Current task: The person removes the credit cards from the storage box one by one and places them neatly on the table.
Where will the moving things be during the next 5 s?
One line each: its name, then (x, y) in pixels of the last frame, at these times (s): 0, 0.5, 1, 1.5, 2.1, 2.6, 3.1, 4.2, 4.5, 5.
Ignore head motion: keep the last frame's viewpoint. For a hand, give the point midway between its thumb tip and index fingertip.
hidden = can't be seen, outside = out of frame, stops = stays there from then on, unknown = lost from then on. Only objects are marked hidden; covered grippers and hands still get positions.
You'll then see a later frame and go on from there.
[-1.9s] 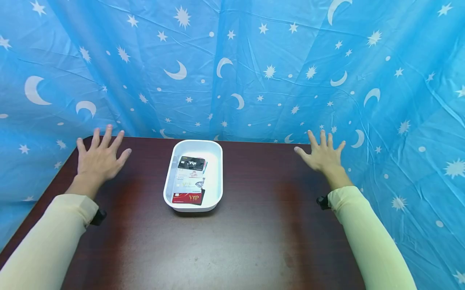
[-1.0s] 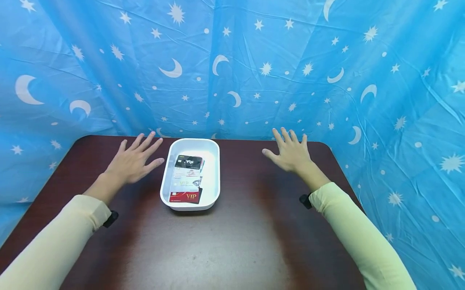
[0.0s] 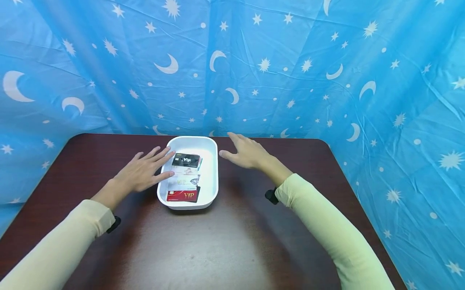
right hand: (219, 142) (200, 141) (193, 144) (187, 149) (185, 155) (184, 156) (183, 152) (187, 155) (189, 152) (187, 151)

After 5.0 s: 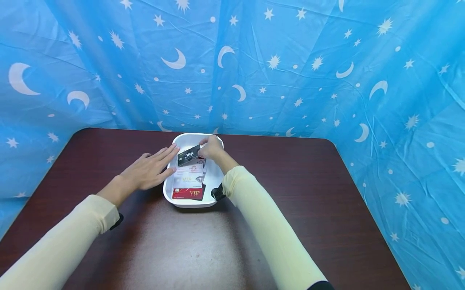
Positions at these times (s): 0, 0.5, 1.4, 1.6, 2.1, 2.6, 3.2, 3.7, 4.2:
black VIP card: (190, 155) (197, 145) (240, 136) (246, 141) (248, 149) (251, 151) stops
right hand: (193, 148) (203, 135) (243, 130) (250, 135) (253, 144) (256, 147) (256, 152) stops

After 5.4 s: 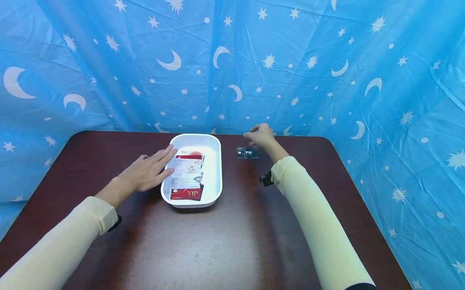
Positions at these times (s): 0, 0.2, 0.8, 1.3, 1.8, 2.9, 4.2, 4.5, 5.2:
right hand: (242, 133) (234, 130) (207, 133) (198, 143) (192, 150) (189, 156) (189, 158) (189, 158) (192, 153)

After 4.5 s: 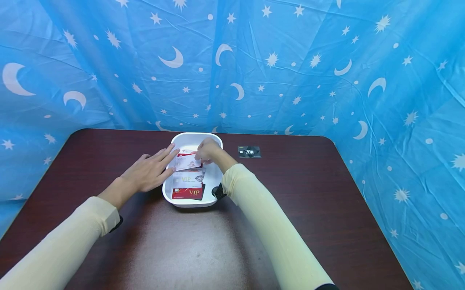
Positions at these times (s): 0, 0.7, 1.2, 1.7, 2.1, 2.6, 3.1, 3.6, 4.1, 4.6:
white patterned card: (189, 162) (190, 160) (207, 147) (229, 135) (251, 135) (267, 142) (275, 150) (274, 152) stops
right hand: (191, 157) (194, 152) (211, 138) (233, 128) (256, 129) (273, 136) (280, 144) (279, 148) stops

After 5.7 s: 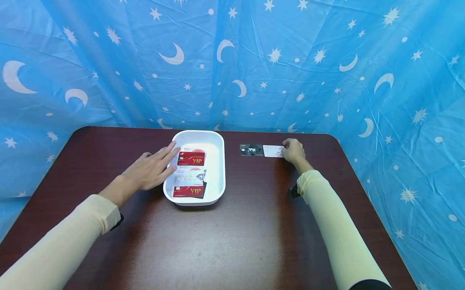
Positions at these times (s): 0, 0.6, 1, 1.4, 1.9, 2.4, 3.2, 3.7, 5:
right hand: (279, 146) (260, 126) (234, 122) (210, 125) (197, 140) (196, 142) (193, 146) stops

